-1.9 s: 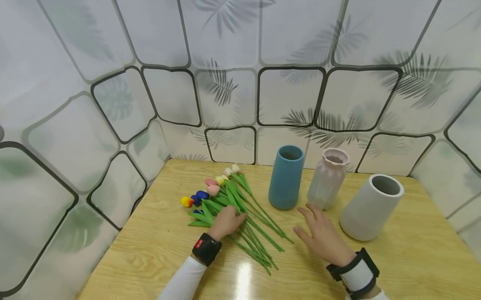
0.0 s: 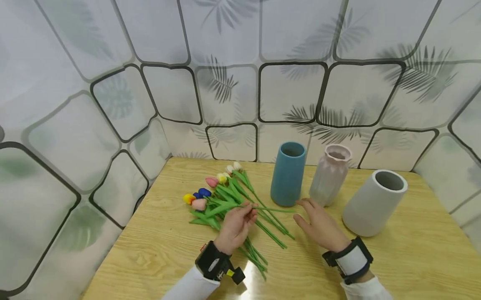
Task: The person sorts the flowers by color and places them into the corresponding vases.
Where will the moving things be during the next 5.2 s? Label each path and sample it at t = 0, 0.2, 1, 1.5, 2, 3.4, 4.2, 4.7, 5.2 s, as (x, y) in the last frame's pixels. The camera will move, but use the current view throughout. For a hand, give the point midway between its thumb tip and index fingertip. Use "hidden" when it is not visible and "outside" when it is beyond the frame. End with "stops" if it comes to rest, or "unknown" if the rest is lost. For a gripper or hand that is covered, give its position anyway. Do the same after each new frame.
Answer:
light pink tulip: (228, 207) (228, 206) (252, 220) (271, 222) (281, 184) (292, 156) (300, 153) stops
left hand: (252, 203) (254, 208) (272, 205) (274, 186) (283, 154) (291, 153) (290, 155) (258, 187) (243, 223)
right hand: (294, 208) (296, 204) (299, 170) (296, 167) stops

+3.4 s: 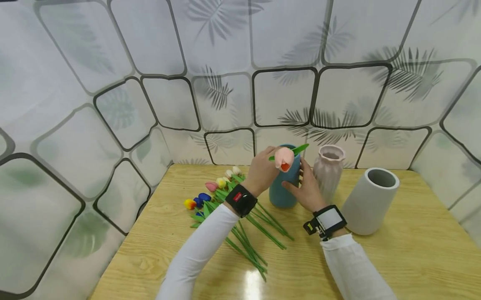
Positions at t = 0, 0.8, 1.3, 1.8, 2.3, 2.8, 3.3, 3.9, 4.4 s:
pale yellow tulip: (227, 188) (227, 188) (227, 188) (227, 188) (227, 188) (240, 201) (240, 201) (239, 201) (230, 202)
deep pink tulip: (222, 194) (222, 194) (222, 194) (222, 194) (232, 200) (234, 197) (233, 202) (235, 197) (231, 198)
left hand: (285, 155) (284, 157) (255, 189) (242, 225) (248, 224) (257, 221) (256, 216) (252, 218) (249, 216)

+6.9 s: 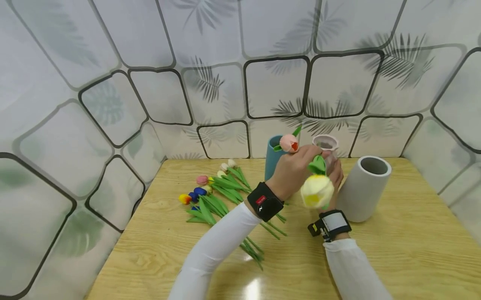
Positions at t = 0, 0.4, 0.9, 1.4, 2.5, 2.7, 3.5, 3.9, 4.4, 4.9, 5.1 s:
pale yellow tulip: (318, 177) (342, 144) (330, 127) (326, 136) stops
deep pink tulip: (226, 193) (226, 193) (226, 193) (226, 193) (226, 193) (226, 193) (226, 193) (225, 190) (229, 191) (234, 196) (238, 198)
left hand: (320, 155) (334, 145) (328, 148) (324, 150) (270, 196) (249, 203) (250, 194) (253, 198) (250, 199) (259, 199) (263, 201)

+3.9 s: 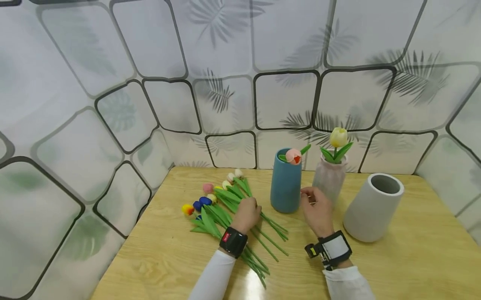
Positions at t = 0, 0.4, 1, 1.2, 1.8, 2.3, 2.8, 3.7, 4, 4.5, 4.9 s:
deep pink tulip: (231, 200) (235, 201) (240, 207) (243, 209) (244, 206) (266, 239) (260, 234) (277, 157) (281, 139) (279, 138) (276, 133)
left hand: (259, 209) (256, 210) (265, 210) (269, 213) (274, 211) (278, 212) (270, 195) unknown

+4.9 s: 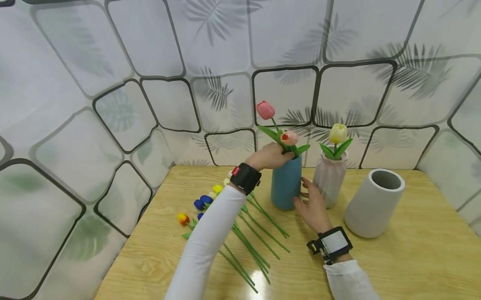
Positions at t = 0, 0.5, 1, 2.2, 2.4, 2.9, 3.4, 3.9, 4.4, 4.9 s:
white tulip: (238, 190) (238, 190) (238, 190) (238, 190) (240, 191) (250, 191) (246, 196) (244, 195) (268, 208) (270, 204)
left hand: (286, 158) (286, 160) (270, 176) (258, 211) (255, 213) (262, 205) (269, 204) (273, 203) (284, 205) (281, 187)

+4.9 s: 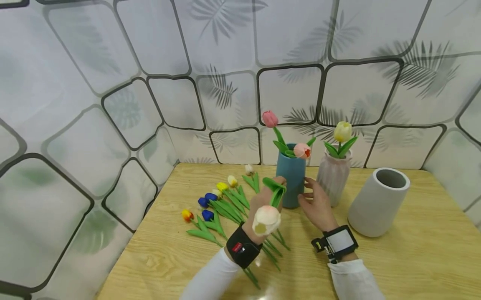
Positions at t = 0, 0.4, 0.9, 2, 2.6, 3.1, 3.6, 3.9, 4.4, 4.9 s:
white tulip: (274, 200) (278, 213) (279, 161) (277, 123) (282, 144) stops
left hand: (285, 185) (286, 174) (286, 159) (285, 148) (273, 164) (262, 197) (261, 196) (259, 196) (258, 199) (264, 199)
right hand: (302, 185) (302, 186) (302, 186) (303, 184) (303, 184) (303, 184) (302, 184) (303, 182) (302, 176) (302, 174)

